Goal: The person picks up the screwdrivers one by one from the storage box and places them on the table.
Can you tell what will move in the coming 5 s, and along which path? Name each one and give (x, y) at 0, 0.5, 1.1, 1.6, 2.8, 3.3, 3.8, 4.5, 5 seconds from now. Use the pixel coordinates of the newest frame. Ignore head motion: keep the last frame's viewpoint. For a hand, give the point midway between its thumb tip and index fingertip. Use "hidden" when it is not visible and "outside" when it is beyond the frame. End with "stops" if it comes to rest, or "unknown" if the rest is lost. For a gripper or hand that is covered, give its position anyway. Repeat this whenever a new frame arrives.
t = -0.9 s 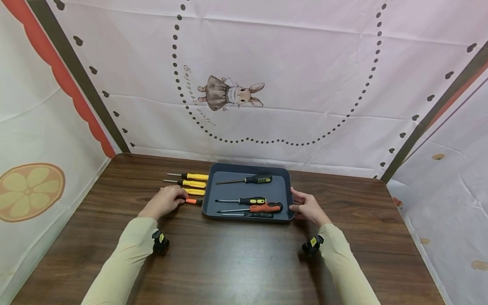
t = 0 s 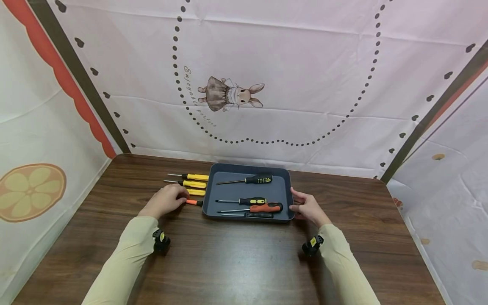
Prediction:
small orange and black tester screwdriver: (188, 202) (170, 198) stops
long black screwdriver with yellow dots: (249, 180) (249, 180) (249, 180) (249, 180) (248, 180) (247, 180) (248, 181) (260, 175) (289, 171)
left hand: (180, 196) (197, 186) stops
right hand: (280, 197) (280, 197) (280, 197) (279, 186) (256, 178) (256, 179) (257, 179) (270, 174) (299, 171)

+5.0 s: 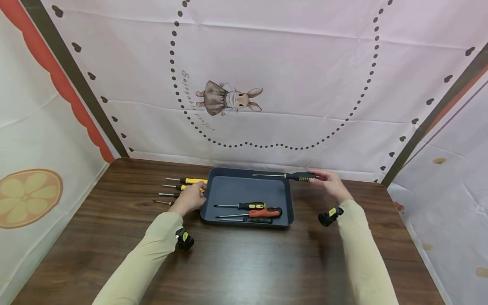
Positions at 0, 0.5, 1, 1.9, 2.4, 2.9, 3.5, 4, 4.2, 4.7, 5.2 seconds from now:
long black screwdriver with yellow dots: (288, 176) (318, 180) (328, 189) (321, 188) stops
right hand: (298, 175) (326, 180) (335, 192) (329, 192) (328, 192) (331, 184) (279, 173) (247, 191) (244, 197) (244, 202) (245, 203)

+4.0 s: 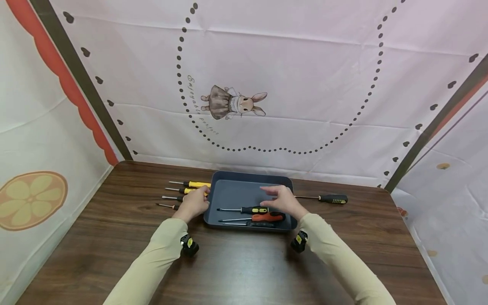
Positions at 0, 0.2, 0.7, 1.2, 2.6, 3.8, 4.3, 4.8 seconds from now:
black screwdriver with yellow oval patches: (244, 210) (244, 210) (244, 210) (244, 210) (302, 196) (323, 207) (320, 208) (318, 206)
right hand: (251, 195) (247, 201) (247, 206) (248, 207) (307, 194) (326, 207) (321, 209) (321, 208)

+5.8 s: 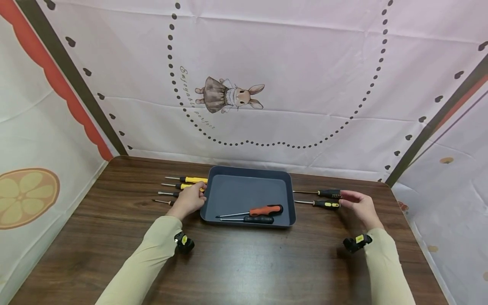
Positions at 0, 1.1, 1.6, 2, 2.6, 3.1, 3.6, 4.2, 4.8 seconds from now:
large orange-handled screwdriver: (252, 212) (252, 212) (252, 212) (253, 211) (253, 209) (262, 206) (298, 200) (333, 210) (335, 212)
right hand: (329, 195) (264, 194) (258, 208) (258, 209) (259, 206) (271, 202) (308, 199) (343, 210) (346, 214)

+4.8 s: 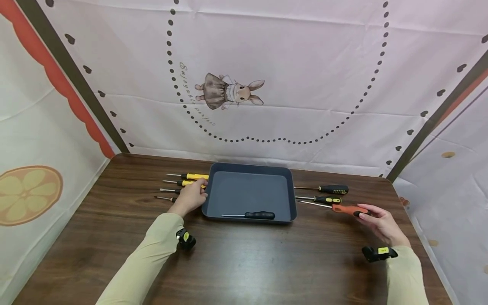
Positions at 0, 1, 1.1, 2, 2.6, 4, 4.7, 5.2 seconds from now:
large orange-handled screwdriver: (335, 208) (327, 207) (326, 207) (326, 213) stops
all-black-handled screwdriver: (249, 215) (249, 215) (249, 215) (249, 215) (249, 215) (249, 215) (250, 215) (257, 206)
right hand: (347, 210) (335, 208) (334, 208) (336, 207) (324, 189) (252, 213) (253, 212) (263, 201)

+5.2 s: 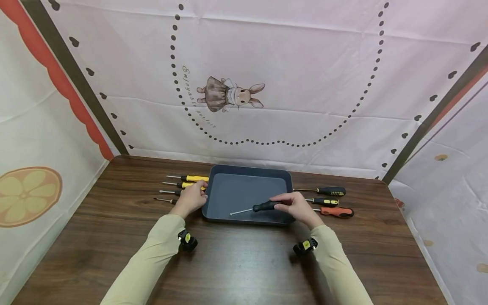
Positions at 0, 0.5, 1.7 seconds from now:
all-black-handled screwdriver: (257, 208) (284, 200) (322, 218)
right hand: (262, 202) (292, 197) (327, 217)

